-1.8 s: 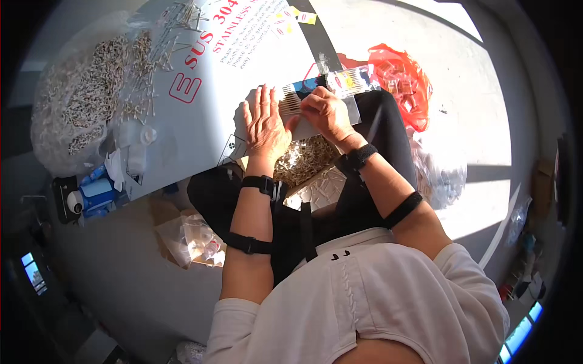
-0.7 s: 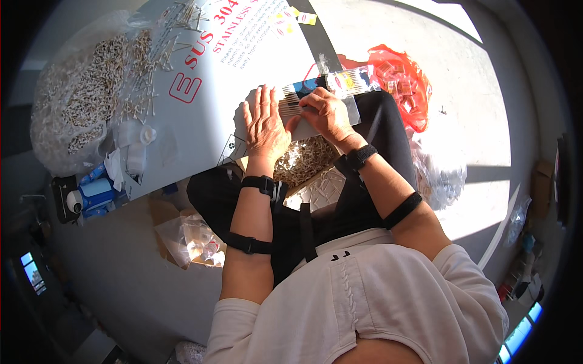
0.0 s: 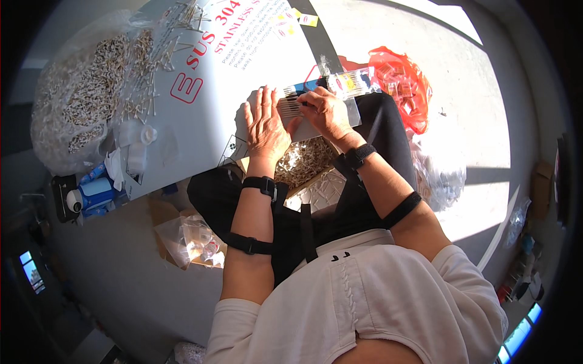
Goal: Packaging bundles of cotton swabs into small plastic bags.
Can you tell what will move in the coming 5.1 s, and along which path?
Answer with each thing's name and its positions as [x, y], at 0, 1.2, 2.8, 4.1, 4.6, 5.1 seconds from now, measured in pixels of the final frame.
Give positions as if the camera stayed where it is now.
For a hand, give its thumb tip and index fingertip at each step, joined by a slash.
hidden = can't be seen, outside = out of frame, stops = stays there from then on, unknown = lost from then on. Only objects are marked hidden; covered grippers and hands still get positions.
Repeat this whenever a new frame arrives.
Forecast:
row of wooden cotton swabs: [291, 103] [291, 101] [294, 106] [321, 89] [321, 89] [316, 92]
right hand: [302, 109]/[301, 101] [297, 93]/[297, 86] [301, 115]/[291, 94] unknown

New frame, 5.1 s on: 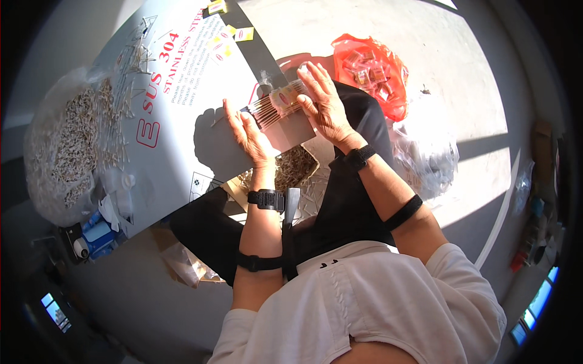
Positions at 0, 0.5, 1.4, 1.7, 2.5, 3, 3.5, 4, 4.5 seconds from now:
row of wooden cotton swabs: [266, 111] [271, 108] [290, 99] [293, 96] hidden hidden hidden hidden hidden
small clear swab bag with yellow label: [289, 96] [292, 98] [299, 94] [301, 92] [309, 90] [309, 90] [307, 90] [310, 89] [315, 88]
left hand: [243, 109]/[230, 96] [244, 104]/[239, 90] [262, 105]/[255, 89] [261, 106]/[255, 93] [257, 111]/[264, 107] [255, 103]/[266, 99] [264, 108]/[260, 97] [285, 105]/[279, 91] [295, 96]/[272, 84]
right hand: [299, 97]/[303, 73] [306, 79]/[296, 72] [306, 92]/[311, 78] [303, 88]/[304, 76] [310, 83]/[309, 73] [306, 86]/[304, 76] [318, 74]/[311, 69] [316, 77]/[309, 71] [314, 79]/[307, 72]

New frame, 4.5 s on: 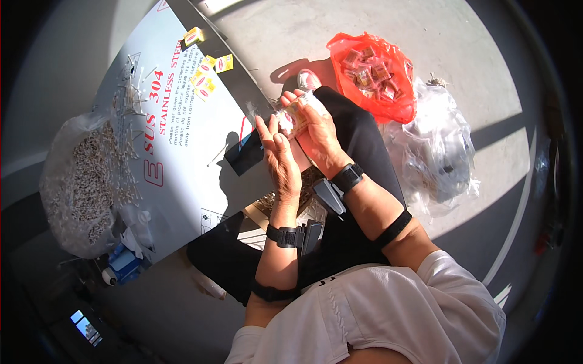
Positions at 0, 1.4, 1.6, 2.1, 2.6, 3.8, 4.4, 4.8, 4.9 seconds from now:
small clear swab bag with yellow label: [297, 115] [295, 113] [295, 113] [311, 105] [275, 172] [253, 175] stops
left hand: [273, 135]/[252, 117] [268, 146]/[260, 131] [262, 140]/[259, 131] [274, 143]/[270, 137] [271, 182]/[273, 179] [249, 183]/[245, 181] [263, 184]/[253, 178] [254, 185]/[247, 180] [255, 184]/[247, 178]
right hand: [298, 100]/[291, 92] [292, 104]/[289, 93] [293, 103]/[290, 92] [317, 89]/[310, 83] [273, 154]/[265, 156] [267, 169]/[261, 169] [265, 170]/[264, 170] stops

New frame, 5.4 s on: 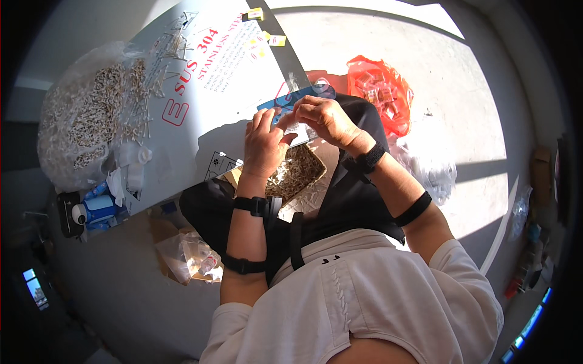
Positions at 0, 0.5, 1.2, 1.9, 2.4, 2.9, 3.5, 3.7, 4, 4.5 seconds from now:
small clear swab bag with yellow label: [290, 124] [287, 123] [280, 117] [281, 117] [281, 117] [282, 127] [282, 131] stops
left hand: [287, 136]/[283, 128] [272, 130]/[275, 124] [267, 129]/[269, 113] [275, 125]/[274, 118] [275, 121]/[274, 121] [270, 126]/[273, 120] [268, 126]/[271, 124] [269, 128]/[274, 122] [270, 131]/[272, 128] [266, 131]/[269, 129]
right hand: [301, 119]/[301, 116] [300, 123]/[301, 119] [292, 120]/[294, 115] [293, 118]/[294, 112] [288, 118]/[288, 113] [291, 124]/[294, 120] [290, 119]/[292, 115] [289, 126]/[289, 119] stops

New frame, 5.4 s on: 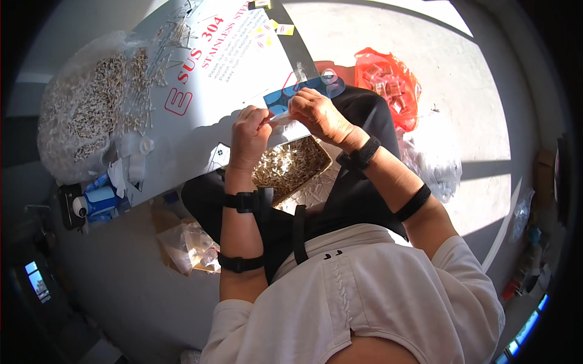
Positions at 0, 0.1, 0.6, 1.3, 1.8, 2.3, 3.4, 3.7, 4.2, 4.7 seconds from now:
left hand: [264, 123]/[269, 115] [264, 123]/[268, 117] [267, 123]/[268, 120] [272, 120]/[270, 119] [273, 121]/[278, 119] [268, 124]/[275, 121] [255, 129]/[255, 126] [272, 123]/[276, 121] stops

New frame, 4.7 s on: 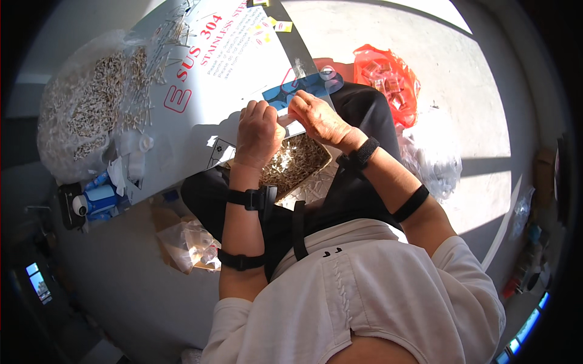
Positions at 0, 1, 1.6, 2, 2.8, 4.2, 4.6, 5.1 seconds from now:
small clear swab bag with yellow label: [285, 120] [279, 122] [283, 121] [287, 118] [283, 118] [278, 145] [280, 169] [285, 173]
left hand: [270, 121]/[274, 119] [262, 121]/[265, 120] [270, 115]/[269, 116] [275, 119]/[274, 116] [248, 128]/[246, 127] [302, 165]/[275, 129] [308, 175]/[286, 156] [319, 182]/[299, 161]
right hand: [293, 117]/[296, 112] [281, 115]/[282, 111] [285, 112]/[286, 108] [295, 109]/[296, 107] [294, 109]/[296, 107] [301, 150]/[286, 145] [296, 175]/[279, 154] [293, 172]/[280, 153]

